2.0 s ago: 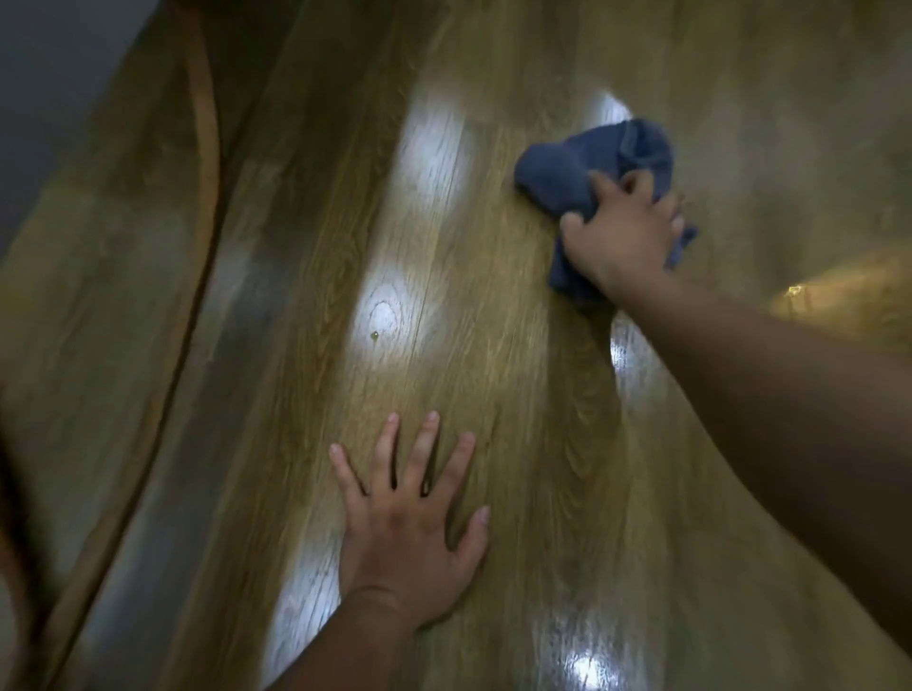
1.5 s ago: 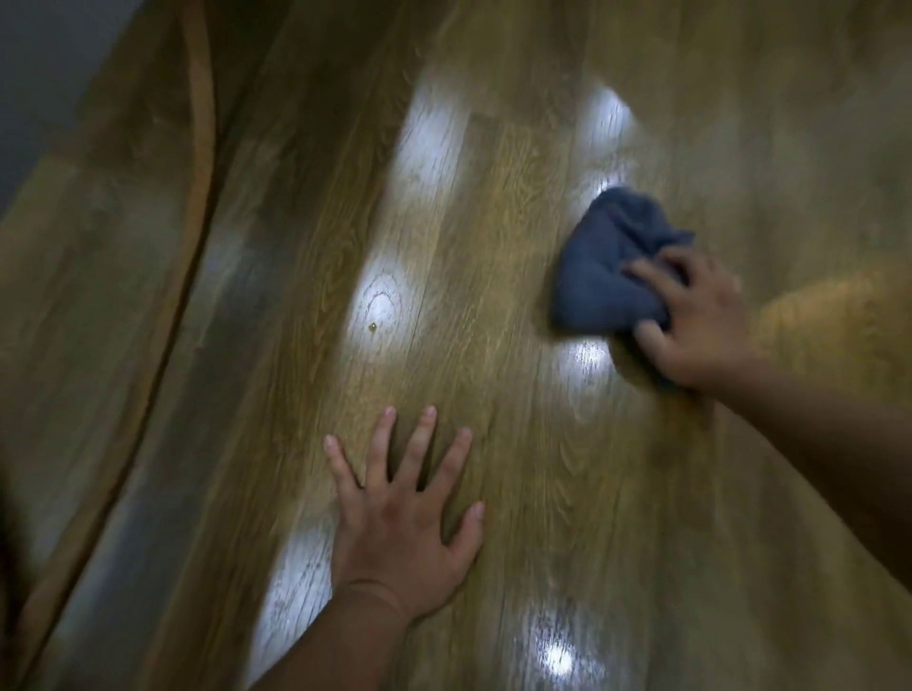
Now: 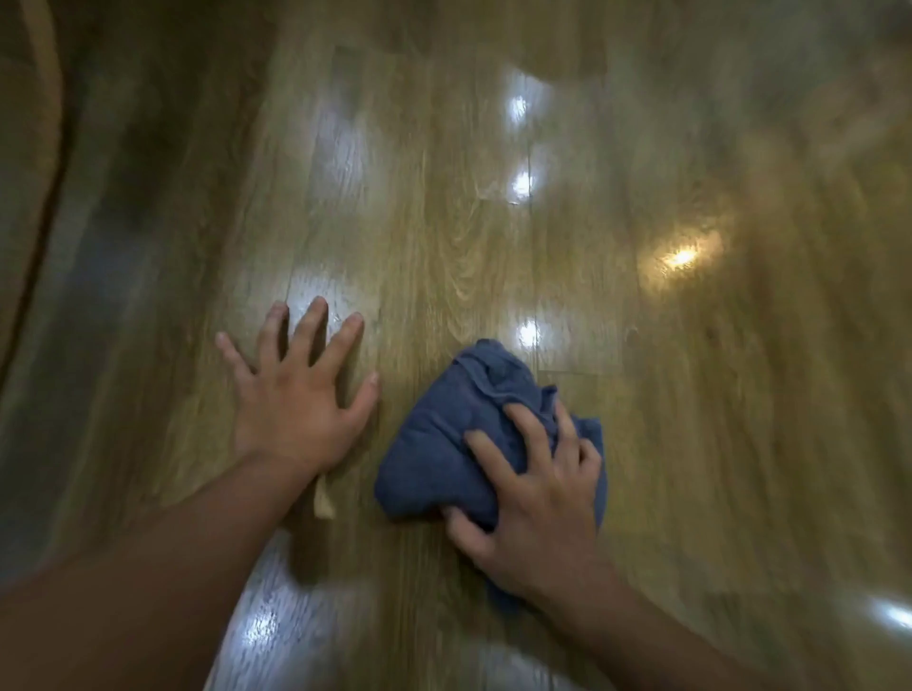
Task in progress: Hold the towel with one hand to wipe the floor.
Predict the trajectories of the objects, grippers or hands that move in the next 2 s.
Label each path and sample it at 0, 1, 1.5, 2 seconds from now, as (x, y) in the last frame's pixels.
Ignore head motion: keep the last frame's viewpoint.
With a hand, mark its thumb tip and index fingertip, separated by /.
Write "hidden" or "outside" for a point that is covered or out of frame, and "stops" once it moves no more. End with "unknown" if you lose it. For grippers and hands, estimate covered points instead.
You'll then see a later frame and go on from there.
blue towel: (487, 449) (488, 245) (482, 491) (491, 171)
right hand: (450, 509)/(473, 435) (461, 272)/(477, 226) (433, 488)/(454, 448) (452, 156)/(481, 115)

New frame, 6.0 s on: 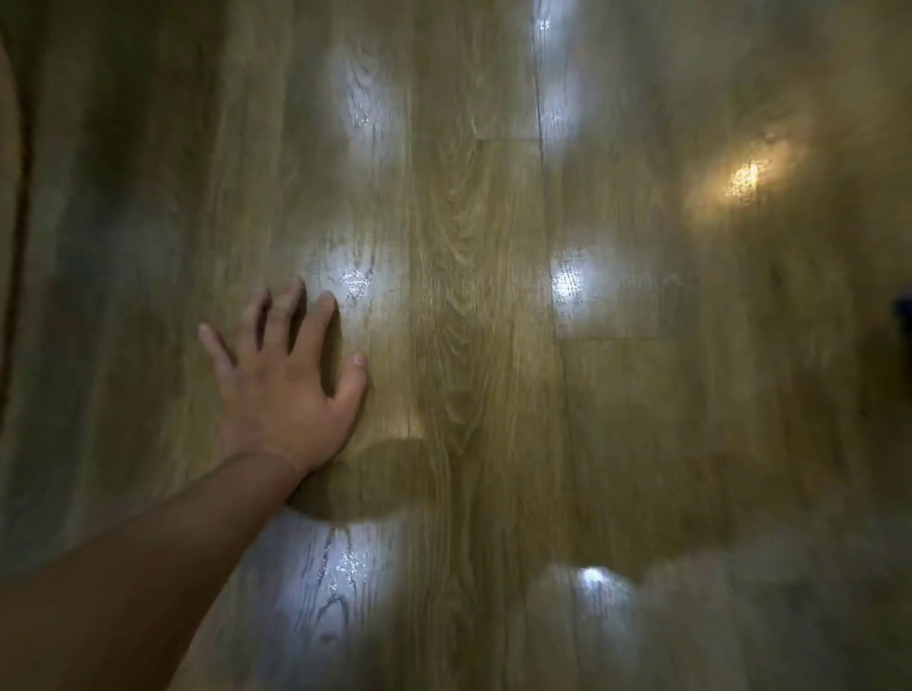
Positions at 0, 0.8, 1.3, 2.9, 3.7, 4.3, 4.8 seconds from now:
blue towel: (905, 313) outside (633, 422) (659, 496) (648, 524) outside outside
left hand: (357, 356)/(328, 304) (359, 350)/(327, 299) (410, 515)/(360, 463) (450, 542)/(365, 485) outside/(368, 583) outside/(382, 584) outside/(383, 581)
right hand: (716, 256)/(746, 222) (879, 312)/outside (654, 498)/(628, 424) (641, 579)/(642, 487) (665, 613)/(652, 519) outside outside

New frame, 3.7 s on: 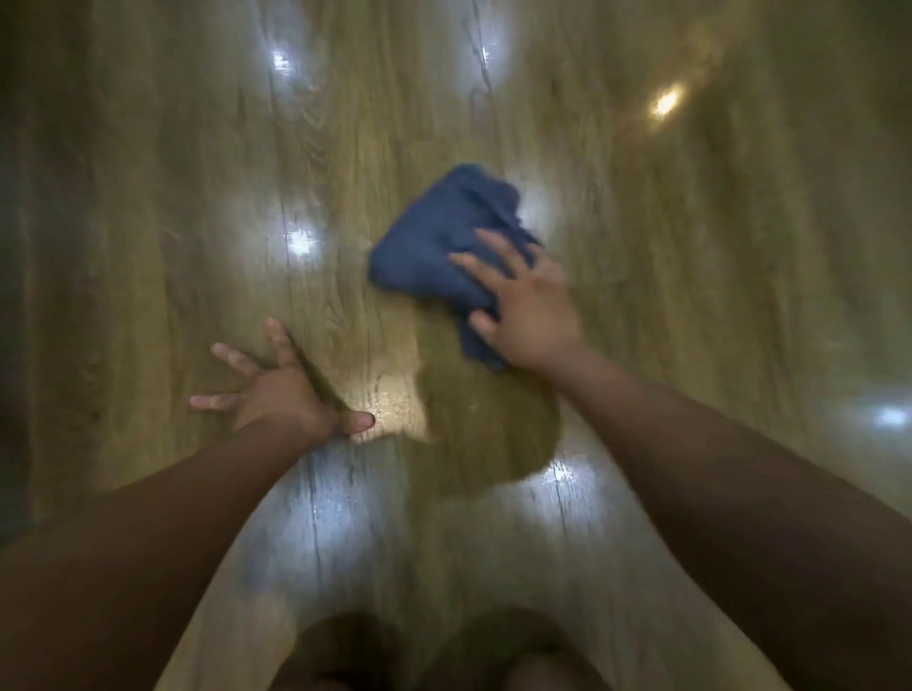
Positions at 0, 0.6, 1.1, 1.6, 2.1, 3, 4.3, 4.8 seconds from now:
blue towel: (459, 254) (422, 362) (736, 309) (710, 313) (494, 376) (390, 290) (329, 570) (364, 432)
left hand: (373, 421)/(265, 318) (375, 434)/(275, 316) (378, 429)/(276, 314) (376, 433)/(279, 316) (351, 436)/(274, 308) (262, 411)/(209, 325) (396, 660)/(403, 552) (443, 538)/(429, 443)
right hand: (476, 313)/(464, 254) (425, 444)/(413, 381) (670, 325)/(723, 303) (695, 365)/(718, 309) (514, 450)/(499, 394) (377, 365)/(379, 309) (523, 457)/(542, 404) (523, 458)/(542, 403)

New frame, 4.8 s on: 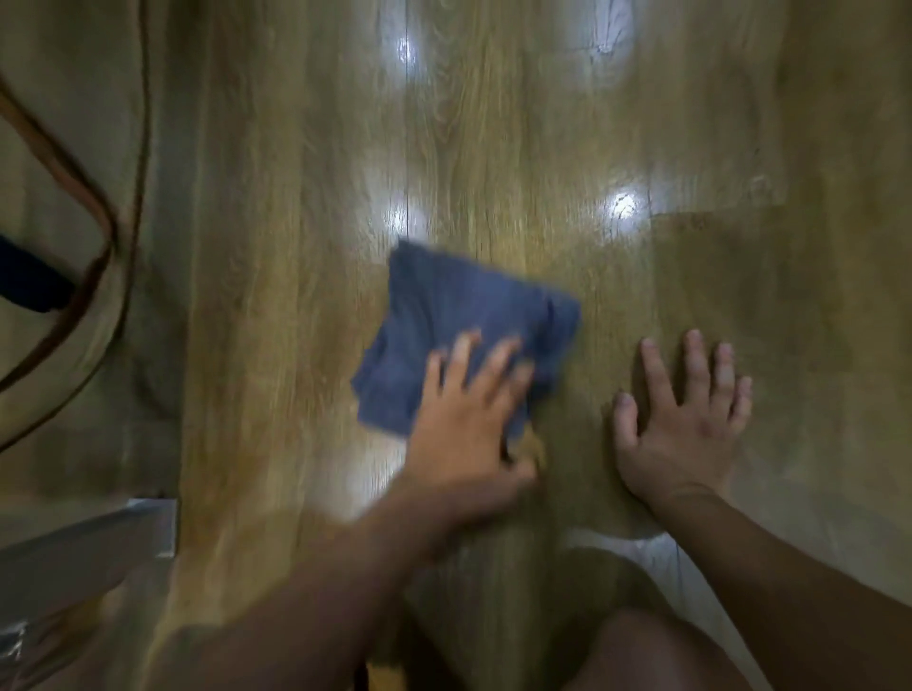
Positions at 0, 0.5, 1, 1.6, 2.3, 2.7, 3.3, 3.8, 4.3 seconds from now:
blue towel: (463, 342) (456, 225) (458, 197) (464, 187) (473, 222) (443, 274) (468, 187) (465, 164) (453, 86)
left hand: (532, 459)/(527, 362) (531, 283)/(510, 213) (531, 221)/(491, 155) (534, 235)/(499, 170) (547, 271)/(505, 208) (534, 285)/(481, 222) (522, 233)/(514, 163) (536, 208)/(510, 151) (521, 123)/(491, 77)
right hand: (628, 395)/(657, 340) (626, 388)/(656, 335) (627, 392)/(654, 339) (627, 390)/(655, 337) (624, 393)/(652, 340) (576, 213)/(590, 173) (574, 216)/(595, 175) (574, 219)/(595, 171) (573, 216)/(591, 182)

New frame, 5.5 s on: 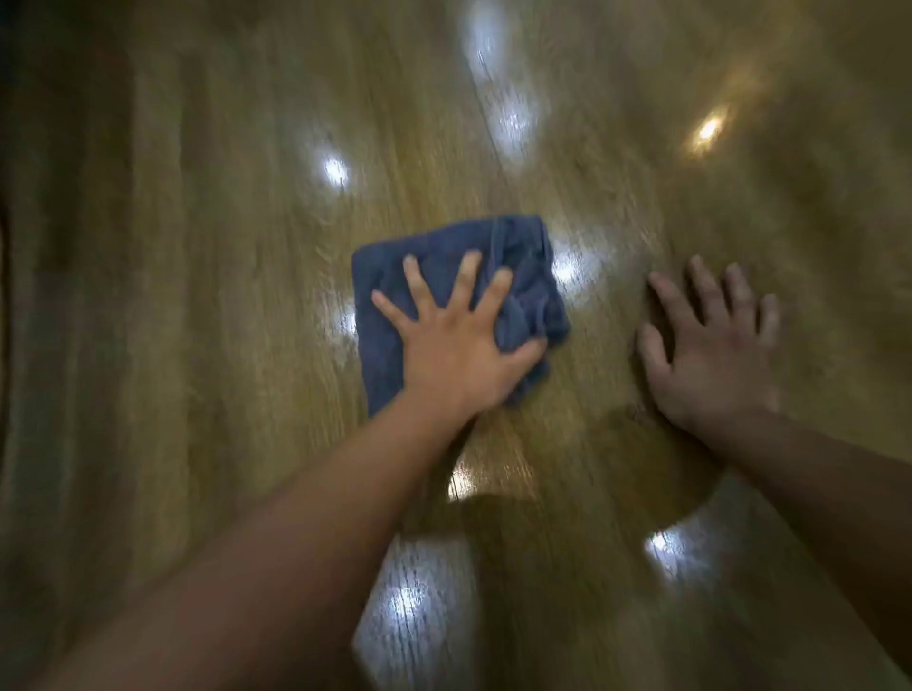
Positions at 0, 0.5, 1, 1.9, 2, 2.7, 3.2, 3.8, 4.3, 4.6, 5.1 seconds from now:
blue towel: (457, 309) (451, 143) (547, 636) (482, 340) (483, 341) (608, 322) (563, 216) (607, 298) (758, 578) (636, 237) (636, 231)
left hand: (540, 335)/(499, 269) (523, 151)/(482, 102) outside/(612, 643) (584, 382)/(523, 318) (585, 383)/(524, 319) (637, 351)/(585, 290) (586, 245)/(537, 194) (645, 353)/(585, 294) (747, 660)/(678, 601) (646, 278)/(611, 226) (564, 409)/(488, 288)
right hand: (648, 326)/(658, 278) (647, 326)/(659, 279) (648, 323)/(656, 275) (643, 331)/(656, 278) (643, 332)/(655, 280) (631, 314)/(611, 268) (575, 200)/(549, 170) (622, 293)/(590, 258) (773, 616)/(718, 552) (642, 247)/(611, 207) (591, 310)/(578, 225)

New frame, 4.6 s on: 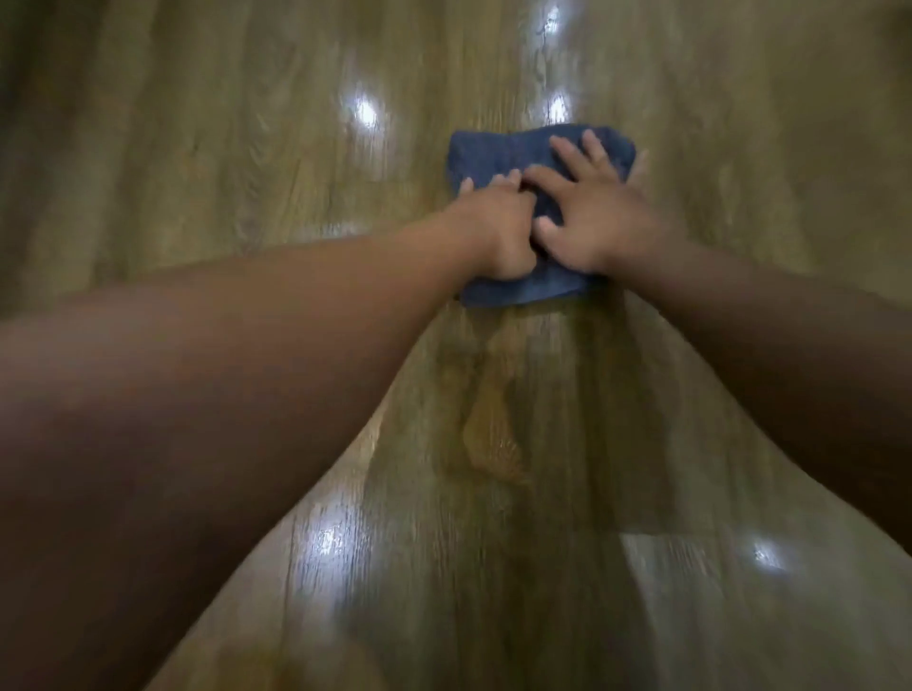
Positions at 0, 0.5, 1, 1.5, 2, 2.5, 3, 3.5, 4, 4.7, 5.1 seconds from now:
blue towel: (537, 211) (527, 200) (526, 253) (501, 127) (512, 51) (524, 211) (596, 472) (597, 177) (600, 146) (632, 117) (638, 519)
left hand: (530, 248)/(521, 196) (425, 346)/(391, 222) (406, 352)/(398, 224) (407, 350)/(400, 224) (404, 351)/(398, 227) (405, 346)/(399, 223) (418, 363)/(437, 250) (468, 423)/(483, 278) (466, 427)/(484, 283) (461, 425)/(484, 279) (459, 424)/(484, 280)
right hand: (536, 220)/(529, 180) (469, 263)/(486, 185) (502, 329)/(493, 279) (470, 181)/(461, 126) (476, 86)/(468, 32) (518, 232)/(484, 180) (571, 546)/(564, 460) (577, 209)/(578, 164) (574, 160)/(568, 115) (586, 144)/(587, 90) (609, 520)/(555, 487)

